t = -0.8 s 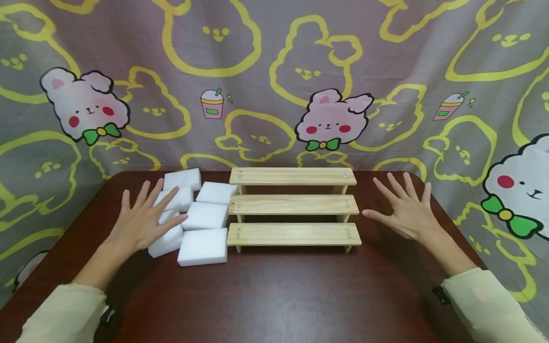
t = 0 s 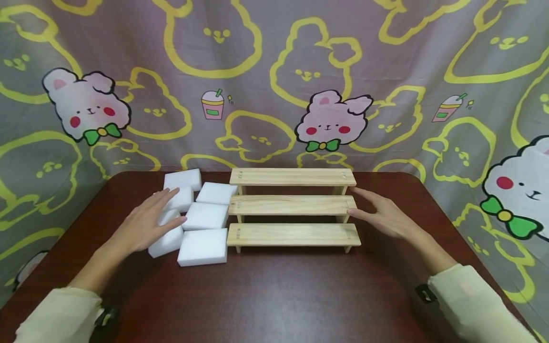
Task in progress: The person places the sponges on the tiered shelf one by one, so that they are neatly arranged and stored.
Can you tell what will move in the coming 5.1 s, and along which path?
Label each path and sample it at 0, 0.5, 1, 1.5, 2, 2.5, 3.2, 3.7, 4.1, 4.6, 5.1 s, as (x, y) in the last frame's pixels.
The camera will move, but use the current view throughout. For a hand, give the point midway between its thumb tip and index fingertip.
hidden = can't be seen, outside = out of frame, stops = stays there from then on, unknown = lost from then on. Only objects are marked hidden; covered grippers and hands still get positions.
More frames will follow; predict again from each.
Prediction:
white sponge: (167, 238) (167, 238) (167, 238) (165, 232) (166, 231) (168, 230) (158, 233) (156, 221) (170, 210) (183, 201) (190, 193)
left hand: (180, 205) (165, 211) (159, 222) (157, 228) (160, 226) (166, 233) (149, 233) (147, 224) (162, 212) (175, 204) (179, 197)

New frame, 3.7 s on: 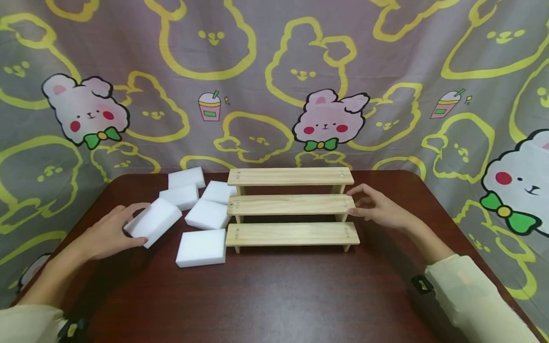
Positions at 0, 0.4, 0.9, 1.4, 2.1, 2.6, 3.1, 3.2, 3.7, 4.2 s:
white sponge: (154, 222) (168, 212) (180, 202) (187, 194) (200, 185) (197, 185) (203, 180) (206, 179) (220, 178) (235, 174)
left hand: (147, 225) (161, 214) (173, 205) (178, 198) (189, 190) (186, 190) (192, 186) (195, 185) (208, 181) (222, 177)

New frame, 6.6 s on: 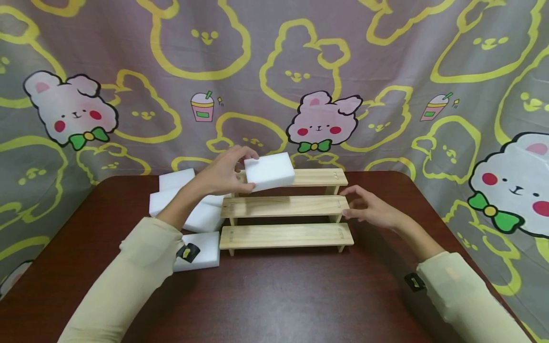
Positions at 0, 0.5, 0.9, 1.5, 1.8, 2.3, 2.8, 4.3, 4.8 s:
white sponge: (269, 171) (284, 170) (292, 174) (297, 171) (301, 169) (309, 168) stops
left hand: (255, 173) (270, 174) (277, 178) (284, 177) (288, 174) (296, 171) (298, 173) (292, 170) (269, 169)

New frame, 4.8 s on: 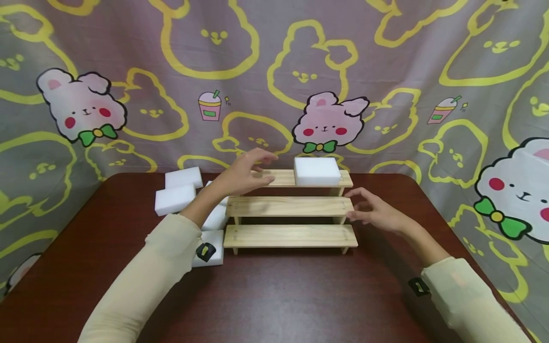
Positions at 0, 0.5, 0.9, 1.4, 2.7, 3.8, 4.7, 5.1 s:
white sponge: (209, 249) (209, 249) (209, 249) (209, 249) (209, 249) (203, 248) (201, 243) (200, 236)
left hand: (275, 168) (240, 176) (219, 182) (211, 203) (200, 244) (194, 251) (191, 245) (189, 237)

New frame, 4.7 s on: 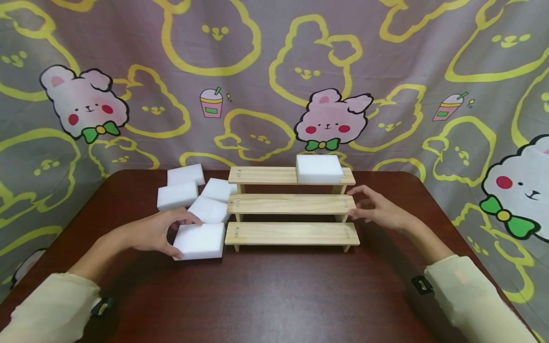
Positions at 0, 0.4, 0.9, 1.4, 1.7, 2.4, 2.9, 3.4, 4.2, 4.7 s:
white sponge: (199, 241) (198, 234) (197, 221) (197, 205) (199, 192) (213, 178) (225, 171) (234, 169) (246, 169) (251, 170)
left hand: (192, 242) (190, 235) (188, 222) (187, 206) (187, 196) (201, 183) (214, 175) (223, 172) (235, 173) (239, 175)

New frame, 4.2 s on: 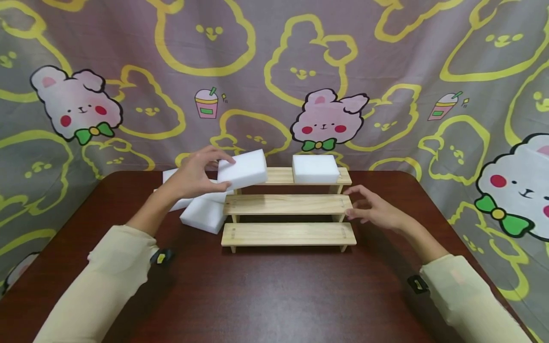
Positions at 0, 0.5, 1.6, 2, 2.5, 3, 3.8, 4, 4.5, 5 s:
white sponge: (242, 170) (247, 171) (253, 169) (256, 169) (259, 169) stops
left hand: (231, 174) (235, 176) (243, 172) (246, 172) (249, 171) (250, 171) (252, 171) (249, 168) (229, 170) (208, 183)

